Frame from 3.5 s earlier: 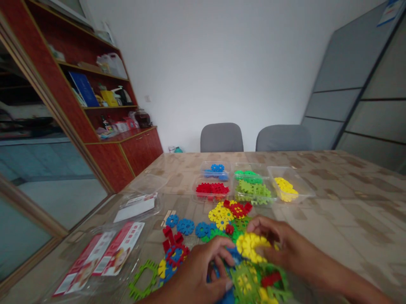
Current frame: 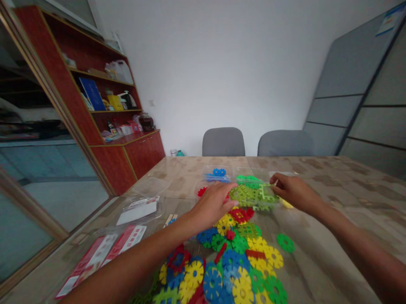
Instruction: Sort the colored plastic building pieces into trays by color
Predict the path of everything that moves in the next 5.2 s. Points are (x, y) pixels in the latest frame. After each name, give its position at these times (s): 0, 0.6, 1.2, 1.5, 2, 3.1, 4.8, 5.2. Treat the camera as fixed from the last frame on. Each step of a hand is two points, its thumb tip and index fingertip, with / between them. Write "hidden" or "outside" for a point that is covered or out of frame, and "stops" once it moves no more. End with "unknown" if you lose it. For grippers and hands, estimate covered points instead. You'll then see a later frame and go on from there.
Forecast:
bunch of blue gear pieces: hidden hidden hidden hidden hidden (237, 293) (228, 297) (238, 286)
left hand: (236, 203)/(239, 187) (243, 188)/(244, 195) (218, 206)/(224, 206) (183, 282)/(194, 239) (198, 264)/(209, 249) outside unknown
right hand: (273, 187)/(270, 187) (265, 190)/(256, 189) (274, 206)/(265, 202) outside/(240, 277) (249, 281)/(240, 275) (248, 298)/(240, 301) outside/(217, 282) (250, 290)/(233, 282)

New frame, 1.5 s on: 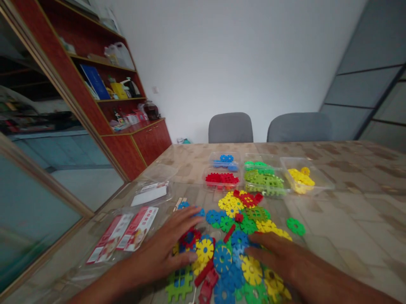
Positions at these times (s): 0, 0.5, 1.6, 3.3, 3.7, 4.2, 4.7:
bunch of blue gear pieces: hidden hidden (245, 268) (237, 271) (246, 262) (246, 263) (247, 256)
small stack of blue gear pieces: hidden hidden hidden hidden hidden (222, 283) (214, 272)
left hand: (195, 256)/(203, 220) (208, 242)/(218, 229) outside unknown
right hand: outside/(249, 255) (257, 259)/(248, 253) (256, 273)/(249, 275) (246, 289)/(226, 258) (258, 267)/(241, 258) (257, 268)/(240, 256) (258, 264)/(239, 252)

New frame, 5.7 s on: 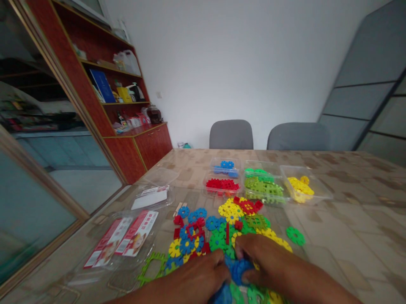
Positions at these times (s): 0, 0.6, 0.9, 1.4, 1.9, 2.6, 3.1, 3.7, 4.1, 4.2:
bunch of blue gear pieces: (240, 270) (241, 225) (232, 165) (228, 168) (228, 168) (228, 168) hidden hidden hidden hidden
small stack of blue gear pieces: (222, 294) (217, 240) (219, 203) (220, 167) (220, 167) (220, 167) hidden hidden hidden hidden
red square frame piece: (195, 231) (195, 231) (195, 231) (195, 231) (195, 231) (195, 231) (195, 231) (195, 231) (216, 239) (217, 239)
bunch of small red pieces: hidden hidden hidden hidden hidden (201, 229) (203, 241) (200, 234) hidden hidden
left hand: outside/(231, 288) (222, 239)/(217, 233) unknown
right hand: (252, 278)/(241, 265) (241, 229)/(249, 225) (230, 164)/(231, 165) (249, 195)/(251, 197) (269, 259)/(250, 234) unknown

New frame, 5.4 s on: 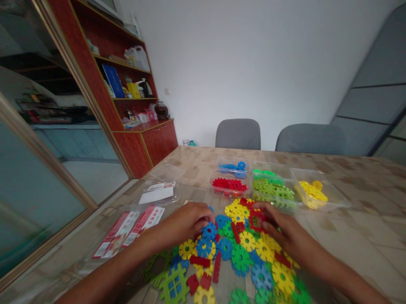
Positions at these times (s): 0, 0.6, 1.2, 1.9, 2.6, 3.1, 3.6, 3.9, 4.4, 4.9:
red square frame piece: (257, 220) (252, 212) (254, 217) (253, 218) (253, 215) (236, 180) (233, 183) (233, 183) (233, 183) hidden
bunch of small red pieces: hidden hidden (238, 229) (242, 238) (224, 178) (222, 182) (222, 182) hidden hidden hidden
left hand: (208, 223)/(213, 229) (214, 231)/(219, 235) (243, 245)/(241, 229) (239, 243)/(241, 239) (222, 182)/(227, 177) (209, 192)/(213, 188) (212, 191)/(216, 191) (220, 216)/(226, 216) (214, 235)/(222, 232) (237, 261)/(242, 246)
right hand: (260, 221)/(255, 218) (255, 213)/(251, 212) (253, 222)/(250, 213) (256, 225)/(254, 219) (252, 221)/(254, 219) (235, 179)/(237, 179) (268, 205)/(264, 210) (277, 221)/(264, 215) (268, 228)/(264, 236) (272, 253)/(268, 253)

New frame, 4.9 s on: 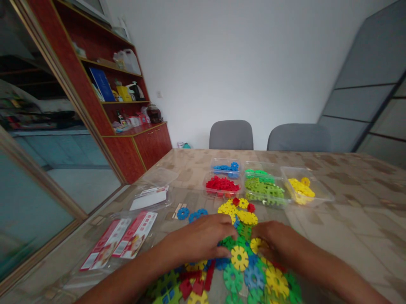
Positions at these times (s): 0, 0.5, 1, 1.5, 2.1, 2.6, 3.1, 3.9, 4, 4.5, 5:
stack of yellow gear pieces: (256, 246) (257, 244) (252, 243) (285, 248) (266, 240) (260, 245) (254, 247) (302, 187) stops
yellow gear piece: (239, 258) (239, 258) (238, 255) (236, 251) (242, 252) (244, 249) (246, 248) (303, 188) hidden hidden hidden
light green window grid piece: (167, 291) (167, 291) (167, 291) (167, 291) (167, 291) (167, 291) (167, 291) (167, 291) (167, 291) (167, 291) (194, 275)
left hand: (230, 261)/(234, 246) (232, 274)/(236, 255) (238, 277)/(239, 248) (239, 262)/(234, 254) (241, 259)/(243, 255) (238, 252)/(241, 249) (239, 251)/(241, 245) (220, 205)/(225, 206) (215, 202)/(220, 202) (146, 296)/(181, 240) (176, 295)/(197, 255)
right hand: (264, 250)/(260, 251) (268, 249)/(268, 244) (265, 244)/(259, 237) (292, 250)/(288, 245) (281, 253)/(266, 233) (269, 255)/(264, 248) (254, 248)/(250, 246) (306, 183)/(303, 182) (295, 192)/(288, 190) (250, 299)/(231, 265) unknown

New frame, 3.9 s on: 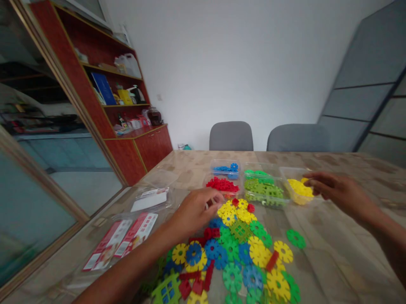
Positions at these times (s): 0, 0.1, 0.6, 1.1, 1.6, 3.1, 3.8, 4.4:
light green window grid piece: (167, 291) (167, 291) (167, 291) (193, 276) (213, 267) stops
red toothed frame piece: hidden hidden hidden hidden (243, 282) (252, 282) (240, 256) (215, 180)
small red connector pieces: hidden hidden hidden hidden hidden (281, 257) (277, 250) (261, 214)
left hand: (218, 207)/(224, 207) (214, 203)/(219, 203) (147, 297)/(181, 242) (176, 296)/(197, 256) (200, 267)/(212, 241) (255, 303)/(256, 282) (237, 275)/(242, 269) (214, 185)/(215, 185)
right hand: (304, 183)/(301, 182) (292, 193)/(287, 191) (249, 299)/(230, 266) unknown

